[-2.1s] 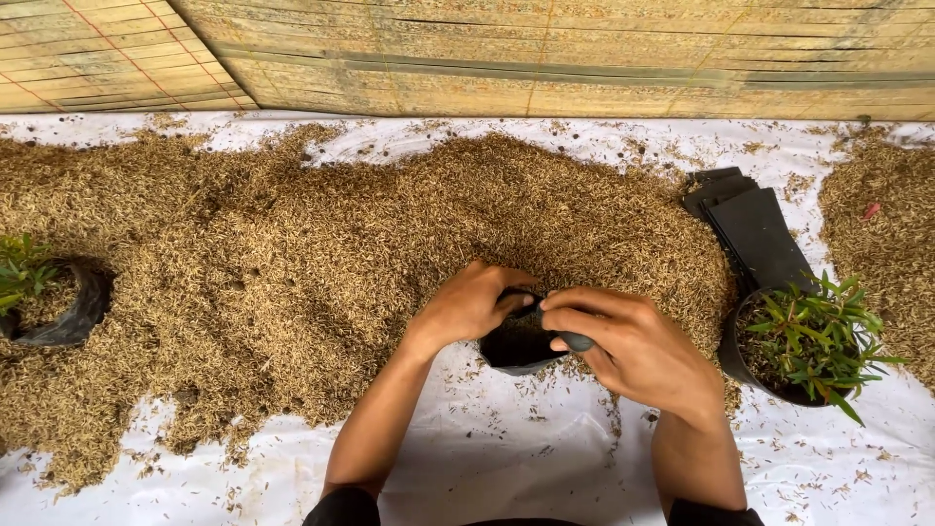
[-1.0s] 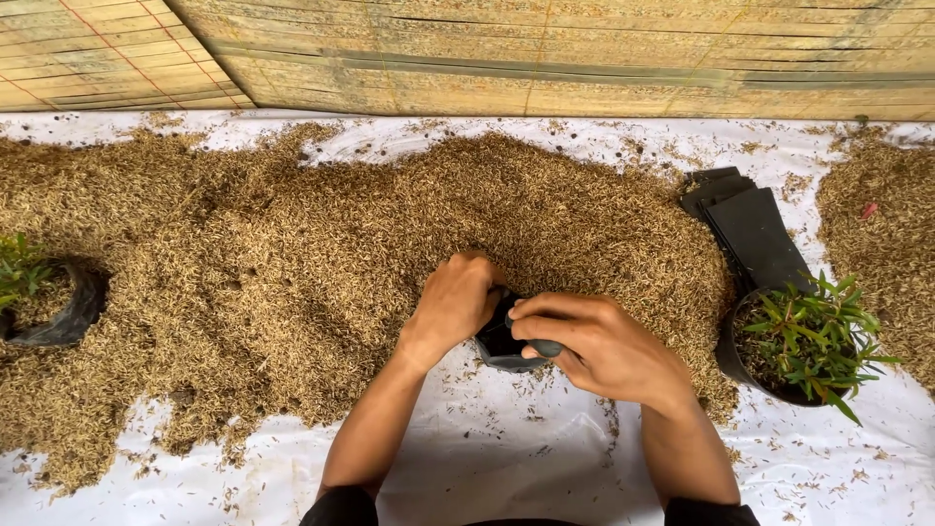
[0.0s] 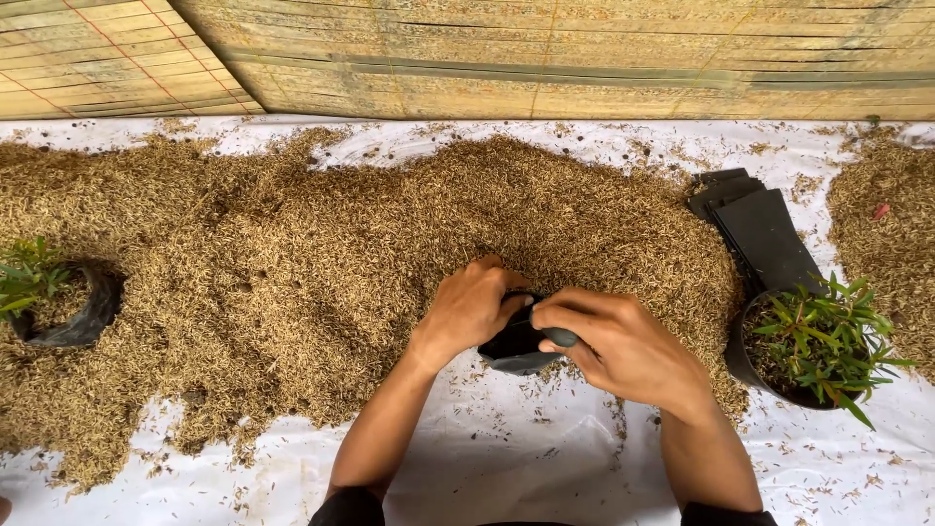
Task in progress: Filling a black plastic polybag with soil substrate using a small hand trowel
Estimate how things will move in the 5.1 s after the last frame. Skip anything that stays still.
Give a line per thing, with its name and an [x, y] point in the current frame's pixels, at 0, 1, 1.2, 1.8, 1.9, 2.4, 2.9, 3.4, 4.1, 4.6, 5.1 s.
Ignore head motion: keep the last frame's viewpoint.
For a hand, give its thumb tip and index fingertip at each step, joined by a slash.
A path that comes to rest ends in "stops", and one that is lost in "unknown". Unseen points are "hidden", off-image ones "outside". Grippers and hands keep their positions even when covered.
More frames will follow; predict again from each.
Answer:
small black hand trowel: [549, 329] [552, 350] [551, 357] [538, 353] [538, 348] [538, 335] [558, 333] [566, 353] [601, 237] [547, 237] [559, 240]
left hand: [517, 298]/[523, 291] [521, 293]/[526, 295] [524, 286]/[525, 287] [519, 296]/[524, 294] [516, 293]/[525, 294] [518, 294]/[526, 291] [519, 295]/[526, 291] [516, 294]/[528, 291] [468, 247]/[470, 257] [448, 251]/[449, 248] [459, 251]/[457, 244]
right hand: [562, 333]/[535, 332] [565, 357]/[547, 353] [551, 369]/[541, 357] [548, 361]/[529, 360] [549, 357]/[528, 355] [554, 337]/[528, 340] [574, 335]/[549, 338] [594, 362]/[554, 349] [617, 239]/[628, 222] [574, 244]/[566, 237] [587, 254]/[580, 243]

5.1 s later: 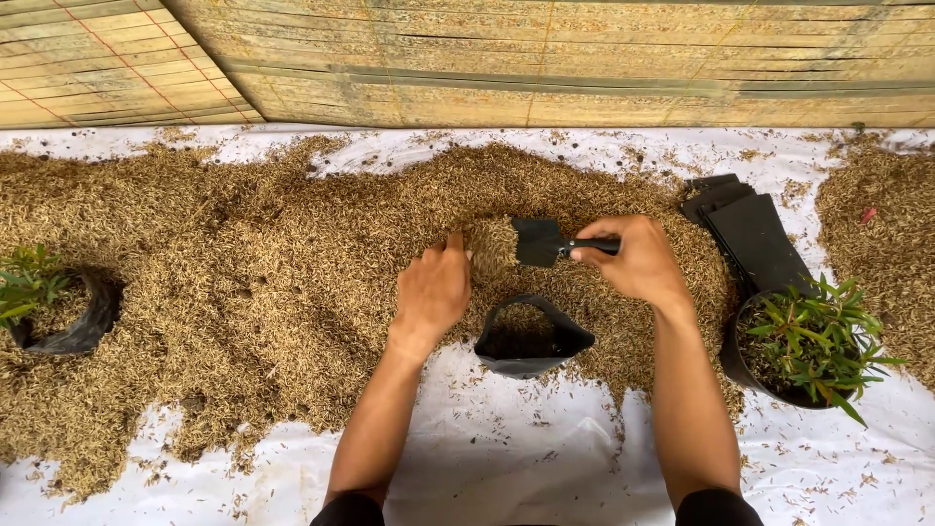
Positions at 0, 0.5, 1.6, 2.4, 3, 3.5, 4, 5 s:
small black hand trowel: [558, 244] [621, 300] [557, 327] [559, 337] [545, 340] [557, 330] [611, 255] [494, 238]
left hand: [460, 255]/[458, 248] [470, 253]/[471, 253] [504, 294]/[514, 288] [513, 296]/[517, 293] [522, 294]/[517, 293] [515, 300]/[520, 294] [454, 246]/[455, 239] [437, 261]/[439, 246]
right hand: [586, 258]/[579, 246] [657, 315]/[658, 290] [576, 336]/[555, 325] [573, 345]/[552, 340] [564, 344]/[536, 342] [573, 336]/[544, 330] [621, 261]/[646, 242] [511, 247]/[503, 240]

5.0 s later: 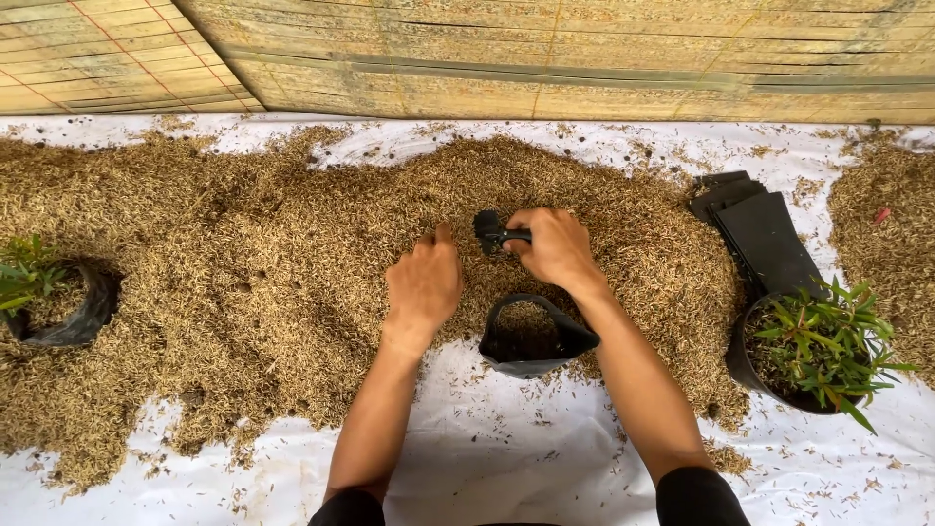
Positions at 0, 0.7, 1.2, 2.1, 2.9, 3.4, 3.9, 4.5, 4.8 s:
small black hand trowel: [500, 234] [602, 264] [609, 331] [562, 321] [557, 338] [550, 332] [569, 342] [574, 347] [541, 339]
left hand: [442, 257]/[444, 241] [485, 252]/[496, 226] [506, 269]/[511, 256] [507, 289]/[514, 302] [518, 300]/[525, 316] [518, 300]/[531, 301] [542, 300]/[551, 299] [516, 298]/[525, 300] [510, 302]/[512, 314]
right hand: [516, 243]/[509, 236] [635, 278]/[629, 267] [639, 343]/[637, 329] [575, 328]/[552, 318] [569, 340]/[539, 333] [548, 340]/[535, 331] [569, 347]/[557, 343] [569, 352]/[551, 343] [538, 346]/[525, 345]

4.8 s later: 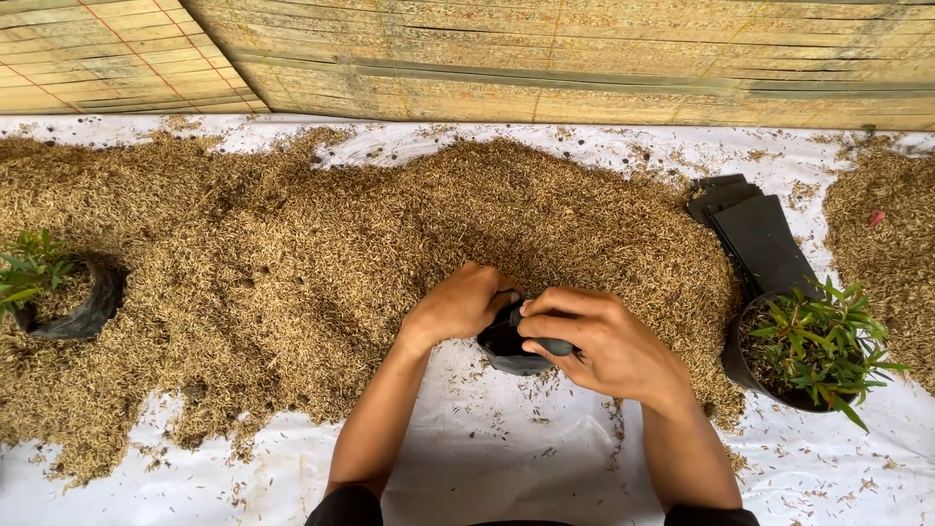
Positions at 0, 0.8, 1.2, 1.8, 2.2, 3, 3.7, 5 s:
small black hand trowel: [538, 335] [561, 333] [568, 329] [575, 334] [564, 337] [558, 365] [539, 343] [584, 337]
left hand: [508, 299]/[510, 311] [538, 294]/[547, 295] [546, 298]/[556, 298] [548, 301]/[557, 300] [549, 305]/[560, 301] [539, 302]/[554, 299] [540, 295]/[548, 302] [552, 306]/[558, 286]
right hand: [535, 341]/[523, 340] [566, 340]/[551, 340] [572, 340]/[557, 336] [584, 350]/[569, 343] [570, 349]/[558, 343] [557, 380]/[549, 368] [543, 353]/[531, 349] [589, 353]/[576, 345]

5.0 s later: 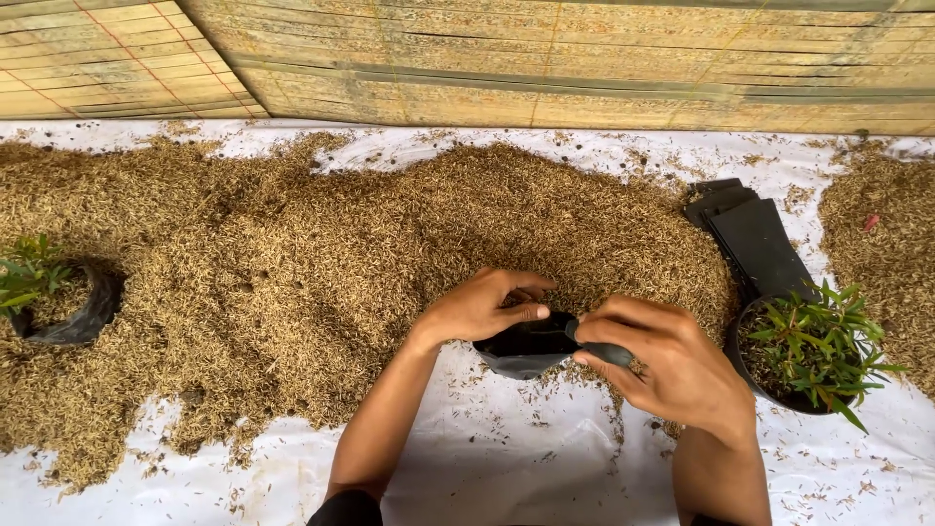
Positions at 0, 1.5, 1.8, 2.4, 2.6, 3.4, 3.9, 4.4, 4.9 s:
small black hand trowel: [584, 339] [594, 242] [611, 270] [513, 258] [508, 250] [603, 291] [613, 281] [608, 305] [556, 314]
left hand: [552, 308]/[558, 289] [481, 262]/[489, 258] [470, 270]/[482, 253] [450, 265]/[482, 244] [443, 249]/[474, 218] [529, 290]/[537, 291] [517, 262]/[518, 271] [512, 314]/[520, 299] [509, 299]/[512, 305]
right hand: [590, 355]/[577, 347] [624, 259]/[616, 250] [647, 283]/[643, 277] [538, 266]/[535, 263] [532, 256]/[530, 250] [632, 300]/[635, 263] [644, 293]/[630, 289] [606, 314]/[615, 304] [557, 313]/[540, 309]

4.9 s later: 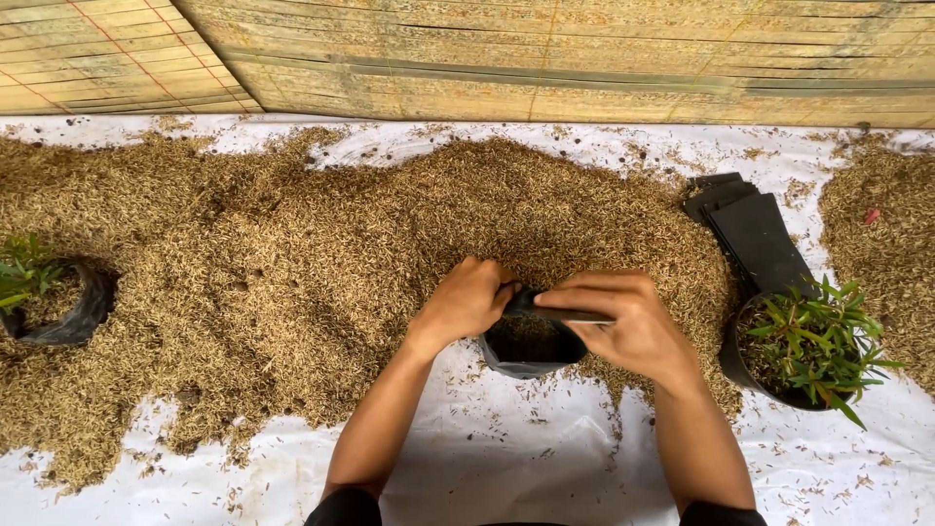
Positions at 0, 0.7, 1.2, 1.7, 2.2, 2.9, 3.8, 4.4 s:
small black hand trowel: [555, 311] [528, 333] [540, 321] [549, 321] [568, 322] [569, 325] [555, 337] [578, 322]
left hand: [508, 296]/[512, 303] [520, 296]/[531, 301] [524, 290]/[536, 301] [536, 288]/[550, 296] [543, 293]/[560, 298] [553, 304]/[570, 308] [545, 374]/[522, 371] [563, 360]/[537, 362]
right hand: [556, 311]/[540, 306] [533, 337]/[517, 324] [545, 319]/[530, 316] [552, 320]/[538, 316] [574, 318]/[555, 312] [572, 324]/[562, 321] [550, 338]/[544, 337] [567, 321]/[569, 325]

